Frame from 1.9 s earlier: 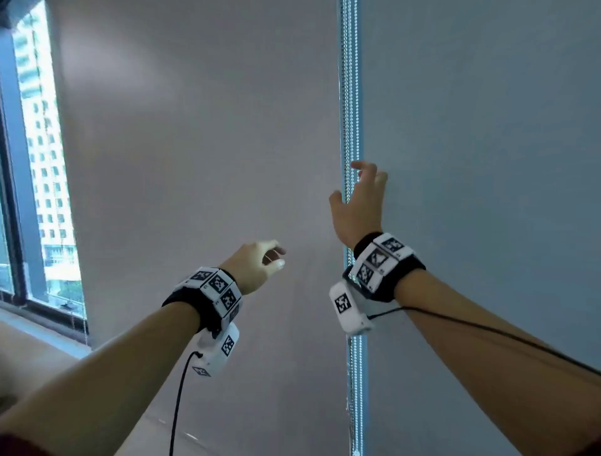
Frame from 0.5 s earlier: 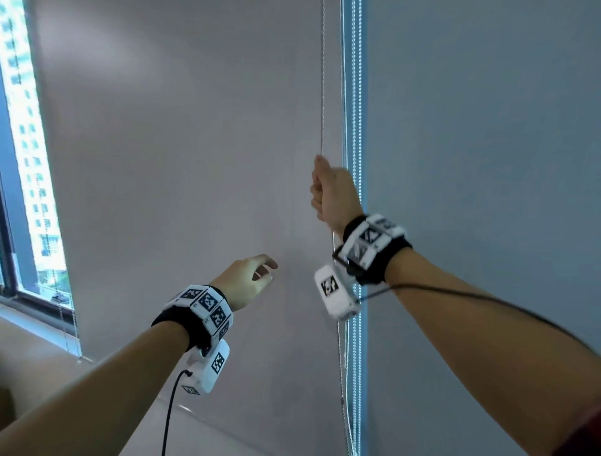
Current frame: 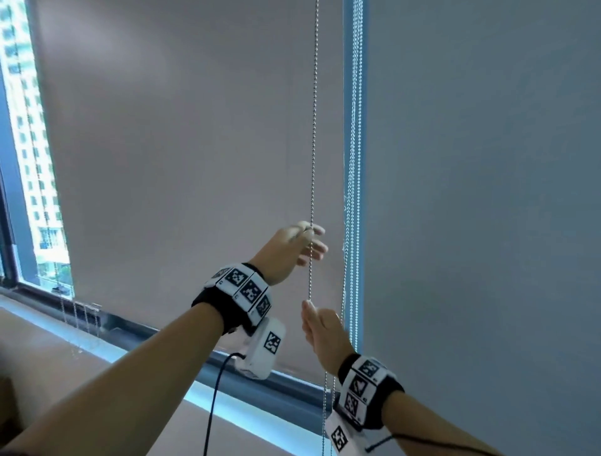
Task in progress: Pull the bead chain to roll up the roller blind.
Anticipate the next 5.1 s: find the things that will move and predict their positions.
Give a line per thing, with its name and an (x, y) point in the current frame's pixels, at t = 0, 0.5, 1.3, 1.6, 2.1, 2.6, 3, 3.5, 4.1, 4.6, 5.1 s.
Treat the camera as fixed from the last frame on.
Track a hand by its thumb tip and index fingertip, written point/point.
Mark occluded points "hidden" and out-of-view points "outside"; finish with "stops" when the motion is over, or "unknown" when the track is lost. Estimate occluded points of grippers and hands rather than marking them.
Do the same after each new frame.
metal bead chain: (312, 212) (315, 132) (314, 175) (317, 122) (326, 184) (319, 175) (308, 135) (314, 77) (327, 76) (307, 5) outside
gray roller blind: (193, 169) (194, 161) (196, 112) (197, 73) (188, 33) outside outside outside outside outside outside
left hand: (313, 229)/(324, 236) (316, 143)/(312, 163) (302, 180)/(336, 207) (315, 126)/(320, 155) (327, 247)/(325, 273) (312, 78)/(340, 114) (306, 147)/(310, 180) (296, 135)/(326, 161) (330, 101)/(338, 128) (287, 20)/(323, 46) outside/(331, 17)
right hand: (305, 300)/(312, 333) (300, 313)/(303, 339) (310, 204)/(305, 236) (308, 302)/(322, 338) (326, 100)/(312, 122) (309, 228)/(322, 257) (329, 162)/(307, 165) (314, 86)/(300, 121) (345, 74)/(316, 87) (303, 49)/(282, 92) (362, 35)/(327, 45)

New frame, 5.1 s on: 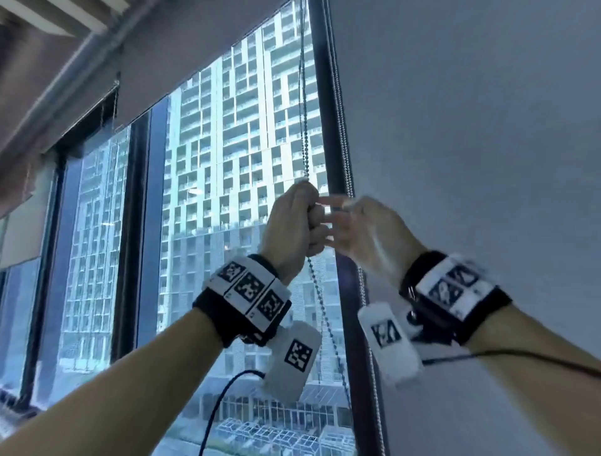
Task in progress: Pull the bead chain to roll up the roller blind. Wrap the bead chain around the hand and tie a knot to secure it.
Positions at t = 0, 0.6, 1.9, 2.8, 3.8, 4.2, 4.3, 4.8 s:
metal bead chain: (306, 171) (310, 178) (311, 261) (289, 444) (315, 451) (309, 452) outside outside
gray roller blind: (183, 38) (160, 33) hidden hidden hidden hidden hidden hidden
left hand: (313, 189)/(310, 207) (303, 216)/(323, 230) (315, 280)/(324, 297) outside outside outside outside outside
right hand: (338, 208)/(315, 210) (306, 186)/(296, 214) (322, 319)/(294, 357) outside outside outside outside outside

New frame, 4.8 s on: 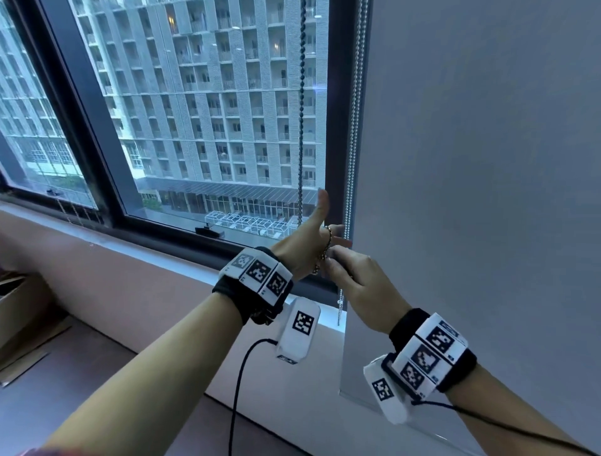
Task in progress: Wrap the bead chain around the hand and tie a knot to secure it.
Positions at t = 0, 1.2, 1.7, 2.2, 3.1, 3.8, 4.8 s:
metal bead chain: (300, 188) (299, 173) (298, 184) (308, 186) (285, 187) (295, 186) (288, 188)
left hand: (322, 189)/(351, 231) (302, 185)/(335, 212) (316, 187)/(342, 203) (337, 184)/(357, 213) (308, 181)/(340, 207) (308, 182)/(355, 215) (305, 185)/(353, 220)
right hand: (327, 259)/(332, 278) (320, 236)/(325, 240) (325, 241)/(325, 252) (332, 250)/(334, 252) (340, 248)/(356, 255) (343, 237)/(343, 243) (337, 246)/(335, 244)

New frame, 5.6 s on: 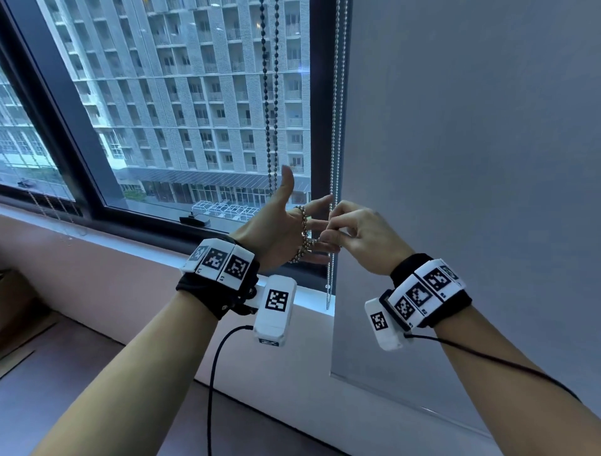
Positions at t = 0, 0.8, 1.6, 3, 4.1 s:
metal bead chain: (272, 169) (293, 192) (296, 194) (294, 203) (311, 212)
left hand: (288, 167)/(341, 202) (276, 244)/(283, 252) (294, 242)/(291, 253) (292, 263)/(303, 274) (298, 281)/(316, 270)
right hand: (319, 234)/(324, 243) (326, 266)/(332, 280) (314, 280)/(310, 290) (298, 299)/(306, 318) (308, 296)/(303, 308)

